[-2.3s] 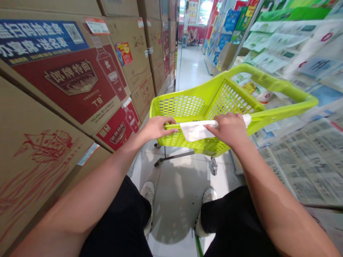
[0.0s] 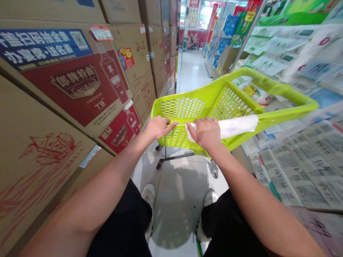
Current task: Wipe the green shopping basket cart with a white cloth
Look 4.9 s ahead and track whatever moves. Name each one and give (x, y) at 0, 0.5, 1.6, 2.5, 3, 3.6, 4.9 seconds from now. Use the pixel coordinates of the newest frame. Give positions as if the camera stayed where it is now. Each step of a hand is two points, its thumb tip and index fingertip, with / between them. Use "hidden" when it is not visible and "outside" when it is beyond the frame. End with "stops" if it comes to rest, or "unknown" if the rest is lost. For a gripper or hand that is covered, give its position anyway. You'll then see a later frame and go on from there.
white cloth: (224, 128) (219, 127) (208, 129) (221, 127) (220, 126) (215, 126) (203, 127)
left hand: (177, 123)/(167, 128) (176, 121)/(168, 126) (177, 123)/(169, 129) (175, 118)/(172, 123) (173, 118)/(169, 122) (174, 118)/(169, 121) (172, 118)/(167, 123)
right hand: (188, 124)/(195, 127) (202, 120)/(208, 125) (193, 122)/(197, 127) (186, 126)/(191, 127) (194, 123)/(201, 126) (195, 121)/(199, 126) (186, 123)/(191, 127)

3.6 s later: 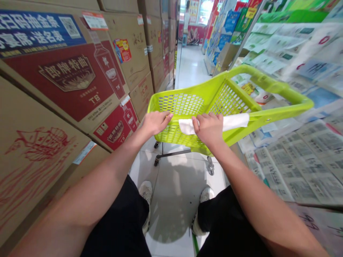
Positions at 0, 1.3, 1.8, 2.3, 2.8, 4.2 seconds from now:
white cloth: (214, 124) (202, 125) (236, 118) (234, 121) (241, 120) (233, 119)
right hand: (194, 118)/(198, 124) (185, 120)/(190, 124) (217, 113)/(219, 119) (216, 113)/(219, 118) (198, 117)/(202, 123) (216, 112)/(217, 116)

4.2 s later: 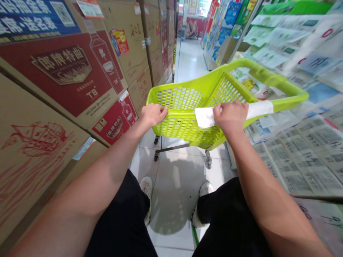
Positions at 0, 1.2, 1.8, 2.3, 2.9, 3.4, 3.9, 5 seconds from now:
white cloth: (234, 114) (220, 117) (234, 114) (206, 119) (238, 113) (237, 115) (221, 118) (211, 120)
right hand: (217, 107)/(218, 111) (204, 111)/(205, 116) (216, 108)/(218, 113) (191, 113)/(193, 118) (217, 112)/(218, 111) (215, 116)/(212, 113) (211, 108)/(215, 100) (203, 119)/(204, 108)

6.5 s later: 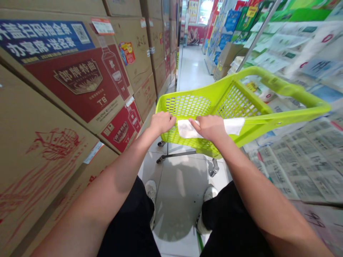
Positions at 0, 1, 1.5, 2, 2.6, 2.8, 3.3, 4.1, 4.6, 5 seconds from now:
green shopping basket cart: (218, 111) (215, 109) (213, 108) (209, 107) stops
white cloth: (210, 127) (212, 125) (219, 124) (219, 122) (211, 123) (216, 121) (227, 120) (254, 106) (213, 123) (233, 121)
left hand: (173, 117)/(170, 122) (170, 117)/(167, 122) (173, 118)/(170, 123) (168, 117)/(165, 122) (169, 116)/(166, 121) (169, 116)/(165, 121) (168, 114)/(165, 118) (166, 114)/(164, 119) stops
right hand: (191, 120)/(200, 124) (194, 116)/(202, 121) (199, 119)/(202, 123) (202, 115)/(207, 120) (188, 119)/(196, 122) (196, 115)/(205, 120) (205, 113)/(210, 116) (250, 105)/(254, 99) (198, 123)/(201, 117) (226, 109)/(227, 110)

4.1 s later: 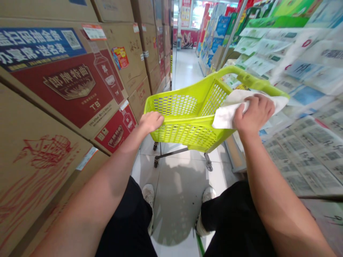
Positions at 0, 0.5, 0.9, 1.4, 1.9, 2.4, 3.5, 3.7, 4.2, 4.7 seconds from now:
green shopping basket cart: (203, 109) (203, 109) (202, 109) (201, 109) (202, 115) (207, 116) (202, 119) (204, 119) (204, 120) (200, 116)
white cloth: (244, 107) (206, 125) (225, 121) (232, 118) (215, 130) (195, 135) (243, 132) (243, 128) (243, 126) (242, 119)
left hand: (161, 117)/(159, 122) (161, 117)/(160, 122) (159, 116)/(157, 121) (157, 115)/(159, 116) (172, 112)/(171, 103) (183, 121)/(182, 120) (198, 122)/(200, 114) (206, 133)/(210, 112) (204, 140)/(206, 119) (200, 138)/(194, 124)
right hand: (240, 107)/(243, 101) (191, 125)/(194, 119) (218, 110)/(219, 111) (229, 109)/(232, 108) (231, 122)/(233, 112) (228, 123)/(221, 128) (279, 90)/(273, 82) (295, 90)/(283, 82) (227, 125)/(219, 129) (235, 104)/(232, 113)

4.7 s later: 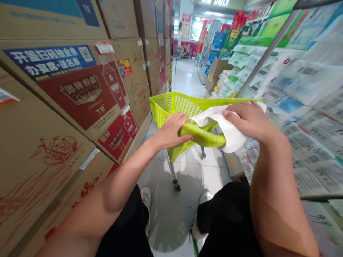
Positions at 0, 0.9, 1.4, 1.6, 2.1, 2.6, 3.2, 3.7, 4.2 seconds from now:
green shopping basket cart: (194, 121) (186, 122) (187, 122) (189, 123) (187, 122) (186, 121) (186, 120) (184, 121) (182, 122)
white cloth: (229, 124) (213, 126) (214, 127) (217, 131) (209, 125) (201, 132) (204, 128) (214, 120) (214, 122)
left hand: (193, 140)/(190, 128) (188, 136)/(180, 126) (190, 132)/(182, 127) (192, 135)/(183, 129) (182, 126)/(178, 125) (171, 116)/(171, 123) (165, 114)/(165, 122) (161, 115)/(162, 123) (147, 106)/(153, 117)
right hand: (223, 111)/(222, 119) (200, 131)/(202, 129) (192, 129)/(206, 137) (194, 129)/(211, 143) (198, 128)/(199, 133) (208, 119)/(201, 119) (211, 103)/(207, 112) (228, 99)/(219, 108) (233, 107)/(226, 114)

